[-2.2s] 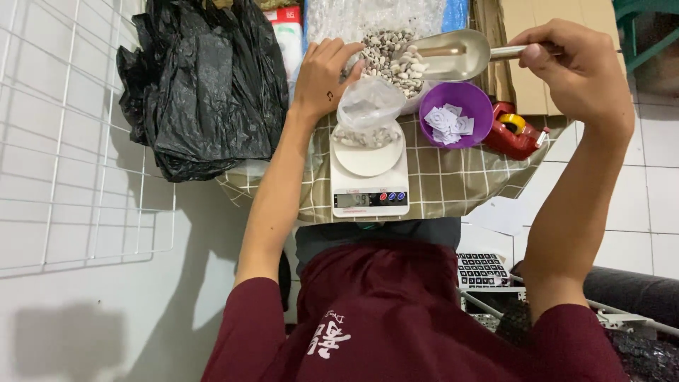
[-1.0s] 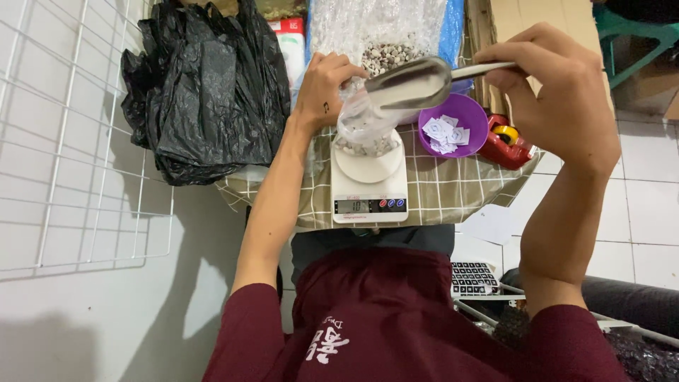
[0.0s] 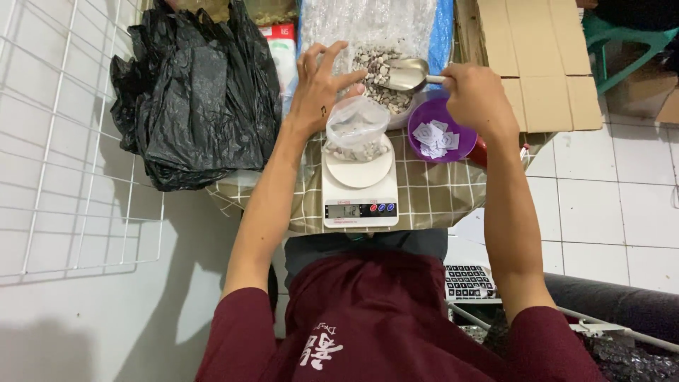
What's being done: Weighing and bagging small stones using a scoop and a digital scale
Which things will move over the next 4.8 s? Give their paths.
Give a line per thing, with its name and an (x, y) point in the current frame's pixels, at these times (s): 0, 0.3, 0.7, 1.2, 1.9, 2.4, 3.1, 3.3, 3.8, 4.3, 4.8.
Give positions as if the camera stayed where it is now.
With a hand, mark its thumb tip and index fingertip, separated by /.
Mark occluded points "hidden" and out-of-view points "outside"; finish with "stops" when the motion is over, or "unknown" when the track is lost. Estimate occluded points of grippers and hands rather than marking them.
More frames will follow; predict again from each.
metal scoop: (408, 75) (423, 71) (438, 71) (445, 72) (406, 91) (437, 54) (452, 67) (448, 67) (428, 68) (406, 66) (429, 71)
left hand: (364, 89)/(364, 72) (353, 74)/(355, 62) (350, 73)/(350, 61) (347, 72)/(351, 62) (318, 155)/(373, 70) (351, 155)/(381, 103) (351, 153)/(388, 108) (336, 129)/(380, 82) (359, 76)/(355, 70) (355, 82)/(355, 77) (354, 79)/(355, 76)
right hand: (452, 80)/(443, 86) (468, 87)/(456, 86) (485, 90)/(471, 85) (505, 77)/(487, 77) (467, 74)/(452, 69) (515, 51)/(496, 37) (504, 58)/(493, 56) (500, 57)/(492, 53) (474, 67)/(483, 79) (448, 59)/(439, 61) (476, 72)/(464, 76)

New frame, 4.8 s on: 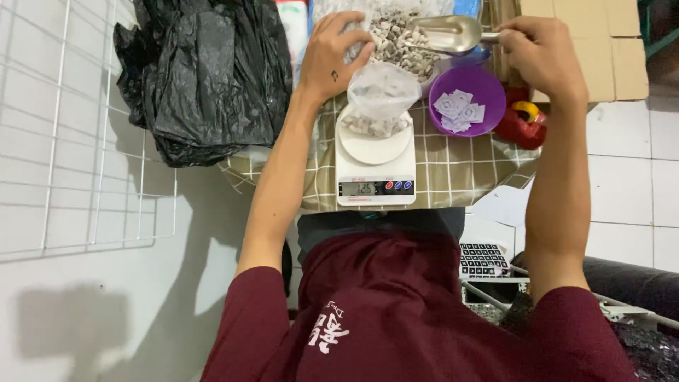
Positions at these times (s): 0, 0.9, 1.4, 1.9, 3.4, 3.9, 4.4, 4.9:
metal scoop: (454, 34) (475, 28) (429, 52) (454, 42) (455, 114) (449, 100) (432, 70) (411, 82)
left hand: (371, 44)/(371, 41) (372, 45)/(371, 43) (372, 46)/(371, 45) (372, 45)/(371, 42) (373, 167)/(348, 125) (379, 145)/(370, 107) (382, 144)/(382, 97) (386, 142)/(372, 74)
right hand: (508, 35)/(493, 39) (523, 9)/(521, 24) (469, 29)/(490, 23) (509, 31)/(527, 44) (502, 125)/(481, 145) (509, 110)/(499, 123) (494, 29)/(499, 34) (449, 42)/(443, 51)

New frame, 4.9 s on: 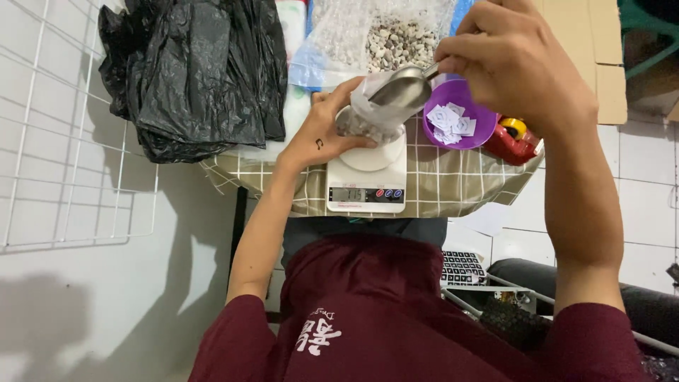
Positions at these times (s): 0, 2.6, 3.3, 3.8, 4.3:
metal scoop: (404, 89) (468, 41) (416, 89) (398, 87) (397, 93)
left hand: (376, 147)/(365, 78) (319, 90)/(324, 86) (383, 155)/(354, 77) (384, 151)/(359, 76) (384, 162)/(365, 76)
right hand: (443, 52)/(438, 61) (532, 26)/(543, 40) (475, 55)/(471, 62) (445, 57)/(431, 65) (431, 48)/(427, 57)

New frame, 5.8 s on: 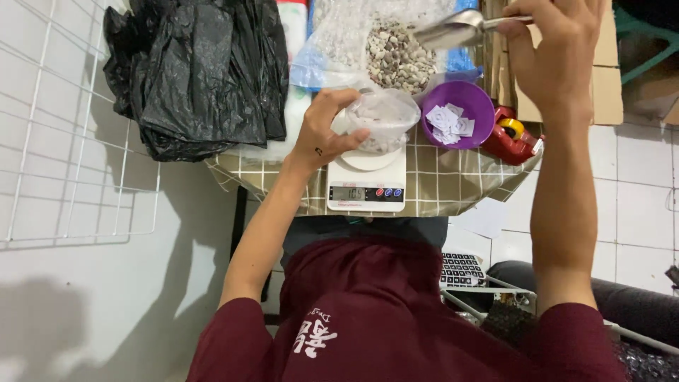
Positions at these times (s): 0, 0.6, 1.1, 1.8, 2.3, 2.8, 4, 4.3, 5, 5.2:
metal scoop: (453, 30) (473, 55) (470, 62) (413, 102) (409, 106) (409, 99) (462, 39) (474, 38) (428, 100) (405, 103)
left hand: (368, 130)/(358, 98) (322, 99)/(333, 97) (347, 136)/(343, 95) (397, 160)/(353, 62) (394, 155)/(349, 64) (394, 154)/(353, 63) (333, 108)/(322, 75) (309, 107)/(307, 92) (374, 170)/(348, 93) (373, 155)/(351, 91)
right hand: (509, 14)/(512, 15) (540, 40)/(533, 52) (537, 39)/(531, 50) (450, 73)/(458, 74) (438, 61)/(434, 62) (440, 57)/(442, 64) (530, 9)/(555, 30) (539, 29)/(536, 44) (483, 63)/(479, 65) (429, 76)/(439, 76)

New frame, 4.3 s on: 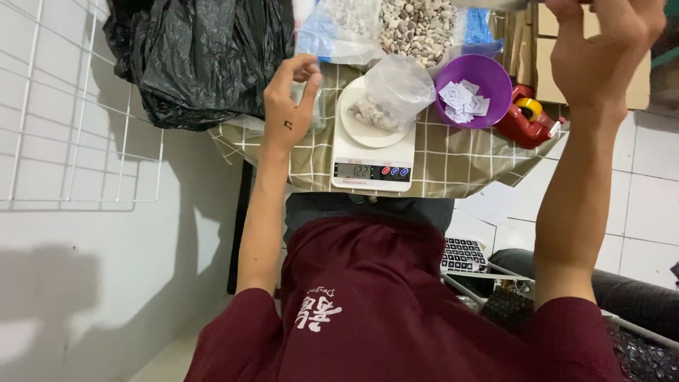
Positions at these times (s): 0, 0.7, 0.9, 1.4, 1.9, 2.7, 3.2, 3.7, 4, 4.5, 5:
metal scoop: (499, 3) (443, 71) (419, 73) (415, 80) (416, 75) (439, 66) (475, 3) (470, 11) (466, 9) (467, 7) (423, 16)
left hand: (316, 76)/(315, 59) (382, 145)/(359, 60) (381, 131)/(361, 59) (380, 126)/(361, 62) (380, 120)/(361, 59) (375, 114)/(362, 65) (318, 83)/(314, 68) (323, 87)/(319, 75) (324, 89)/(320, 78) stops
right hand: outside/(568, 11) (508, 31)/(503, 33) (447, 44)/(458, 44) (461, 38)/(461, 43) (459, 27)/(460, 38) (490, 21)/(482, 41) outside (526, 10)/(522, 11) (527, 2)/(521, 6) (511, 13)/(513, 5) (468, 53)/(463, 25)

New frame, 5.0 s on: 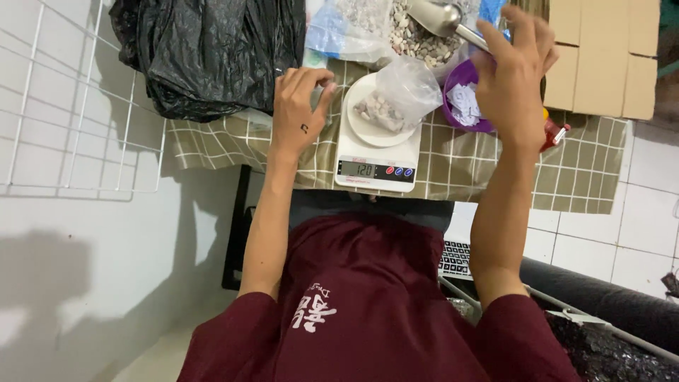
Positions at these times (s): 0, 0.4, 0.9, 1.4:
right hand: (482, 56)/(479, 28) (427, 106)/(422, 95) (444, 112)/(423, 97) (445, 156)/(441, 164)

